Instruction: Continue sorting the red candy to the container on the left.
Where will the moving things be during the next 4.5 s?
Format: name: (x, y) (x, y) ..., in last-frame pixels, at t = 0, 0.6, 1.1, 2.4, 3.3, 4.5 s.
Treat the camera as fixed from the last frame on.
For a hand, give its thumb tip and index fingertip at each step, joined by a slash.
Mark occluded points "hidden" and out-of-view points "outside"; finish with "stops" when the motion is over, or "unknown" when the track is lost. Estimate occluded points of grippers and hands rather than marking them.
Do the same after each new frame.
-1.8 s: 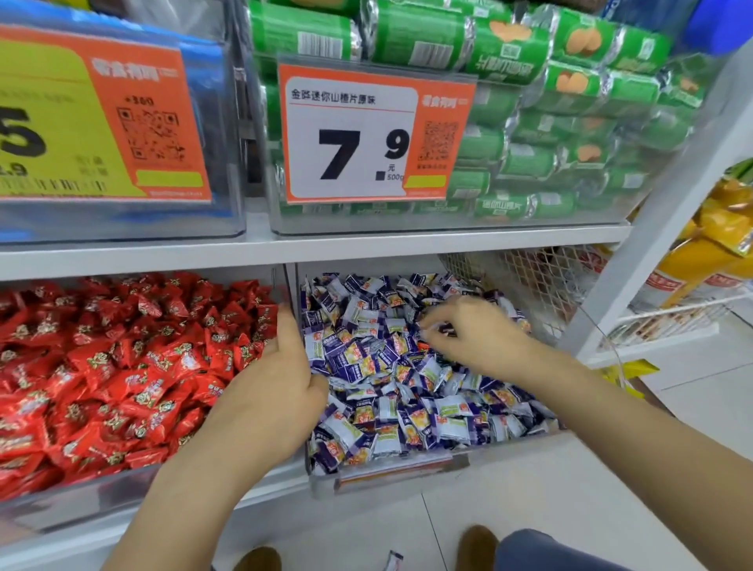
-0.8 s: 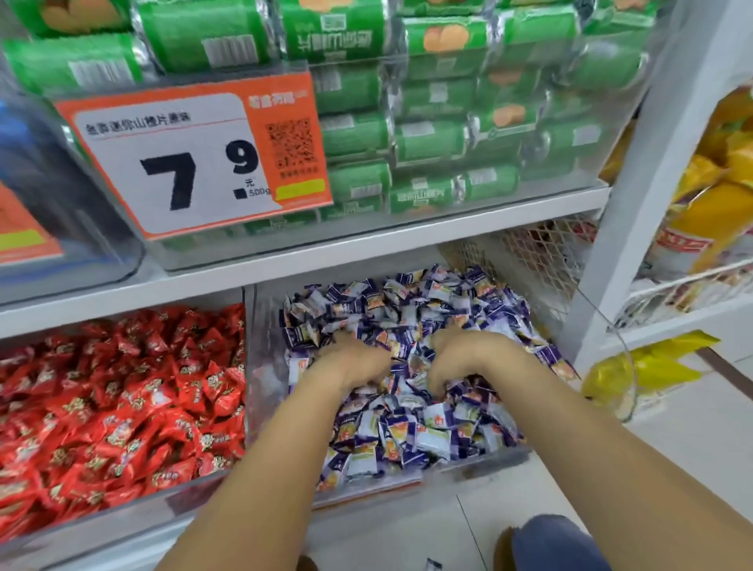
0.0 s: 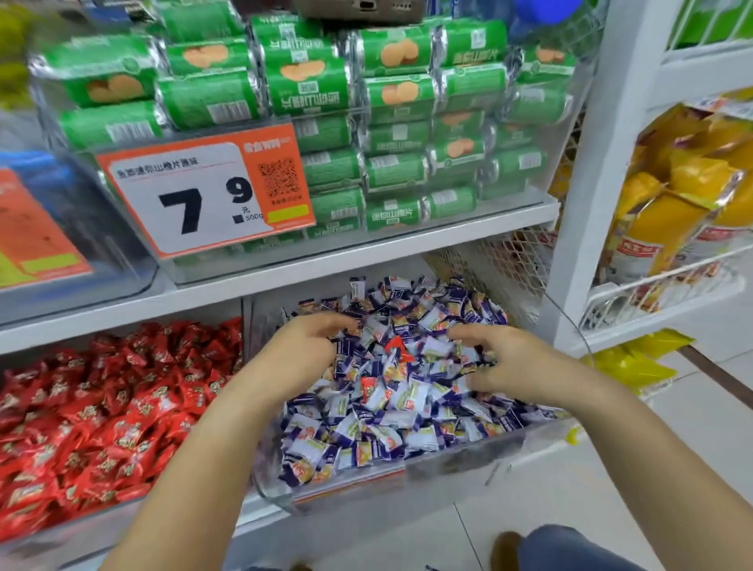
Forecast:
red wrapped candies: (369, 386) (369, 386) hidden (288, 352) (273, 329) hidden
red wrapped candies: (398, 348) (398, 348) (398, 348) hidden (379, 340) (418, 330)
left hand: (320, 354)/(363, 323) (374, 308)/(370, 340) (378, 314)/(385, 310) (299, 354)/(307, 338) (318, 315)/(313, 310) (345, 390)/(337, 382)
right hand: (463, 380)/(438, 329) (437, 406)/(449, 378) (447, 398)/(411, 352) (397, 370)/(377, 361) (372, 336)/(371, 332) (413, 339)/(433, 326)

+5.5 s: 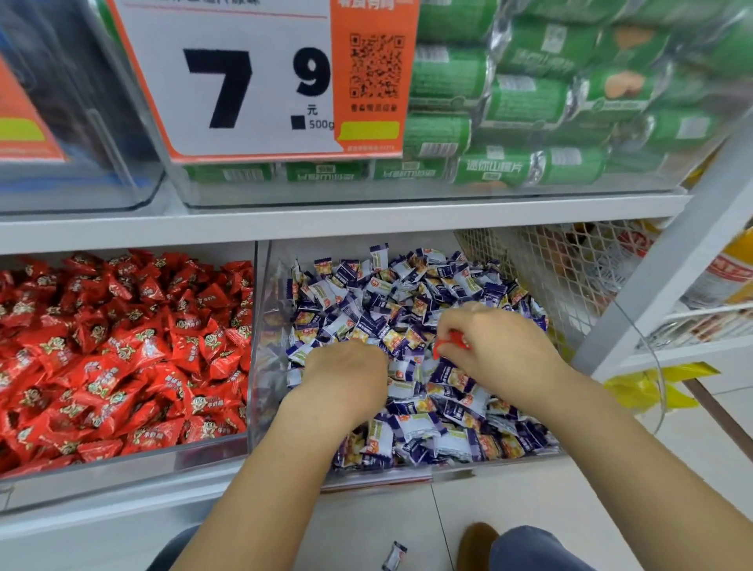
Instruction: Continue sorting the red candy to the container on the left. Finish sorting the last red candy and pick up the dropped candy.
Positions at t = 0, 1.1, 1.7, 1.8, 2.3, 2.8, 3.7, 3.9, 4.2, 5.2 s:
clear bin of purple candies: (414, 359) (414, 359) (414, 359) (414, 359) (414, 359) (414, 359) (417, 364) (395, 362) stops
red wrapped candies: hidden (389, 330) (262, 317) (142, 325) hidden hidden hidden hidden hidden hidden
red wrapped candies: (449, 344) (522, 348) (356, 329) (291, 323) hidden hidden hidden hidden hidden hidden
left hand: (368, 371)/(373, 373) (395, 340)/(385, 324) (265, 332)/(250, 316) (150, 340)/(136, 325) (58, 359)/(36, 298) (191, 366)/(197, 306) (284, 342)/(271, 264) (278, 345)/(290, 290) (277, 342)/(285, 274) (271, 344)/(279, 295)
right hand: (432, 340)/(437, 340) (504, 339)/(514, 344) (324, 321)/(340, 328) (259, 310)/(274, 318) (192, 321)/(198, 284) (241, 374)/(256, 338) (287, 414)/(306, 409) (352, 392)/(363, 366) (450, 348)/(445, 329) (408, 323)/(385, 275)

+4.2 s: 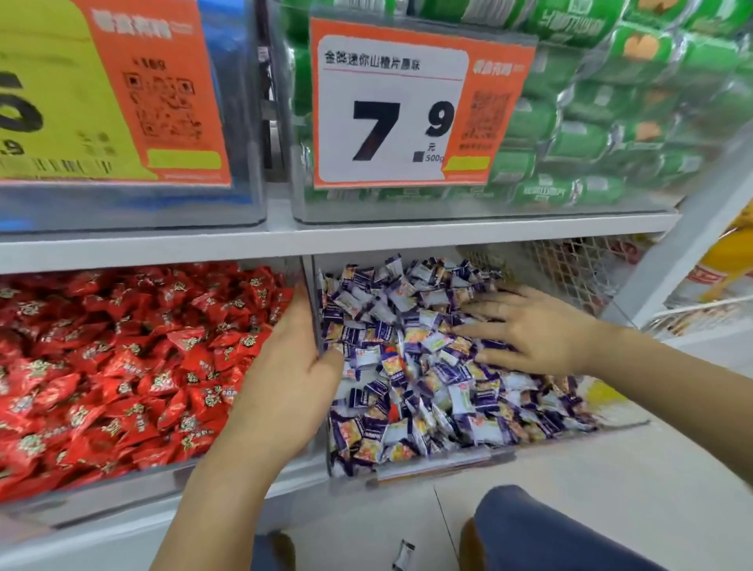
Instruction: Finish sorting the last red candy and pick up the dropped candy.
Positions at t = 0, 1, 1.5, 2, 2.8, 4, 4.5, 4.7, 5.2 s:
red wrapped candies: hidden (454, 319) (452, 341) (523, 341) (428, 410) (443, 379) (376, 373) (400, 345) hidden
red wrapped candy: (394, 369) (394, 369) (394, 369) (353, 353) (281, 325) (260, 311) hidden hidden hidden
left hand: (336, 345)/(340, 281) (328, 347)/(330, 301) (338, 314)/(319, 254) (384, 379)/(393, 328) (287, 327)/(305, 311) (268, 308)/(278, 289) (260, 304)/(270, 287) (231, 306)/(246, 289) (168, 318)/(188, 307)
right hand: (475, 347)/(464, 331) (435, 325)/(412, 282) (453, 338)/(425, 317) (516, 340)/(485, 316) (386, 412)/(380, 413) (400, 403)/(421, 399) (361, 378)/(373, 360) (372, 342)/(384, 341) (282, 397)/(273, 364)

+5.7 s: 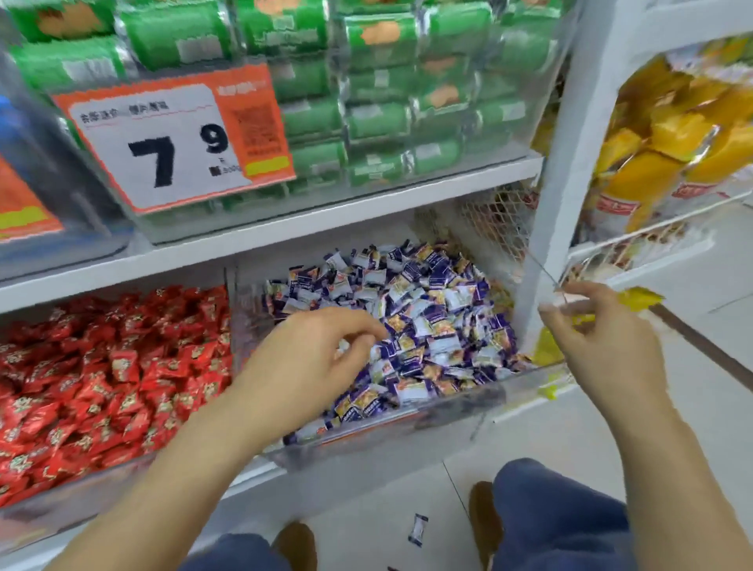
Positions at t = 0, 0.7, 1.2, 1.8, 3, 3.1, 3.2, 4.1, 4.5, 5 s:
clear bin of purple candies: (394, 341) (415, 335) (407, 333) (404, 335) (405, 332) (396, 331) stops
red wrapped candies: hidden hidden hidden (370, 330) (370, 330) (370, 330) (370, 330) (352, 324) (359, 323) (361, 342)
red wrapped candies: hidden hidden hidden hidden (390, 372) (390, 372) (390, 372) (372, 343) (390, 373) (401, 353)
left hand: (372, 334)/(393, 332) (389, 361)/(427, 347) (348, 405)/(374, 400) (346, 320)/(355, 299) (353, 330)/(353, 329) (329, 320)/(336, 318) (306, 322)/(320, 311) (334, 330)/(333, 315) (362, 333)/(359, 291) (345, 347)/(351, 323)
right hand: (541, 303)/(557, 287) (555, 317)/(541, 309) (555, 320)/(542, 309) (557, 322)/(539, 309) (550, 306)/(554, 283) (553, 282)/(545, 265) (500, 298)/(484, 286) (364, 349)/(368, 333) (394, 367)/(392, 354) (391, 362)/(400, 355)

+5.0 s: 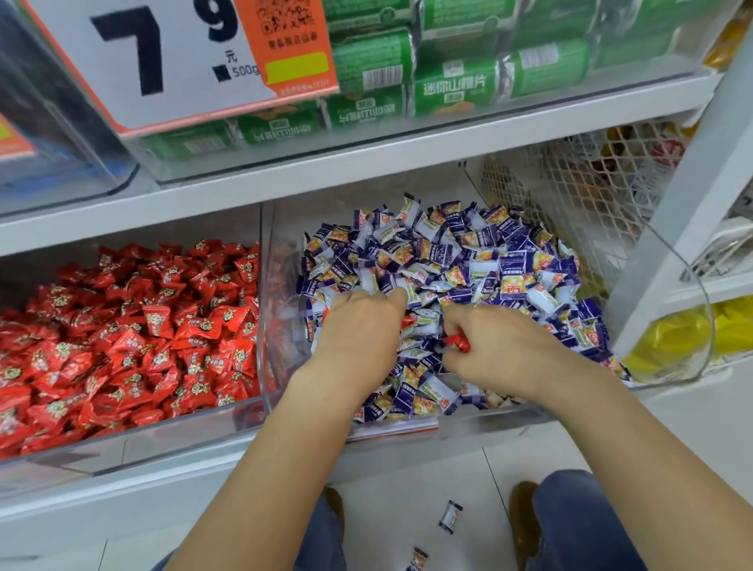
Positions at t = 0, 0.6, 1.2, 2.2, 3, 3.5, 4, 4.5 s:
clear bin of purple candies: (449, 312) (449, 312) (449, 312) (449, 312) (449, 312) (456, 330) (459, 330) (462, 322)
red wrapped candies: (456, 341) (400, 363) (405, 359) (137, 312) hidden hidden hidden hidden
left hand: (389, 324)/(398, 297) (330, 315)/(330, 298) (371, 336)/(363, 323) (95, 288)/(97, 281) (589, 331)/(623, 334) (548, 352)/(561, 319) (532, 279)/(526, 259) (557, 362)/(550, 324)
right hand: (442, 349)/(455, 343) (382, 360)/(369, 313) (382, 376)/(399, 351) (131, 330)/(140, 286) (694, 294)/(682, 300) (718, 289)/(682, 298) (721, 291)/(692, 304) (722, 283)/(685, 283)

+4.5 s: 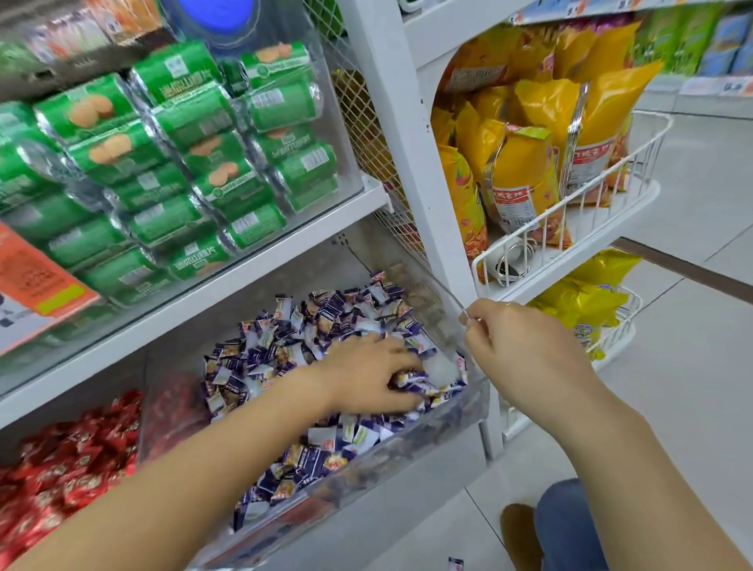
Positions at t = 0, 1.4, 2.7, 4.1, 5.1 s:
left hand: (420, 395)/(420, 361) (428, 395)/(424, 360) (330, 376)/(333, 366) (270, 450)/(260, 368) (256, 427)/(239, 392)
right hand: (471, 302)/(463, 305) (471, 308)/(462, 315) (381, 358)/(395, 343) (389, 349)/(334, 356) (259, 331)/(276, 369)

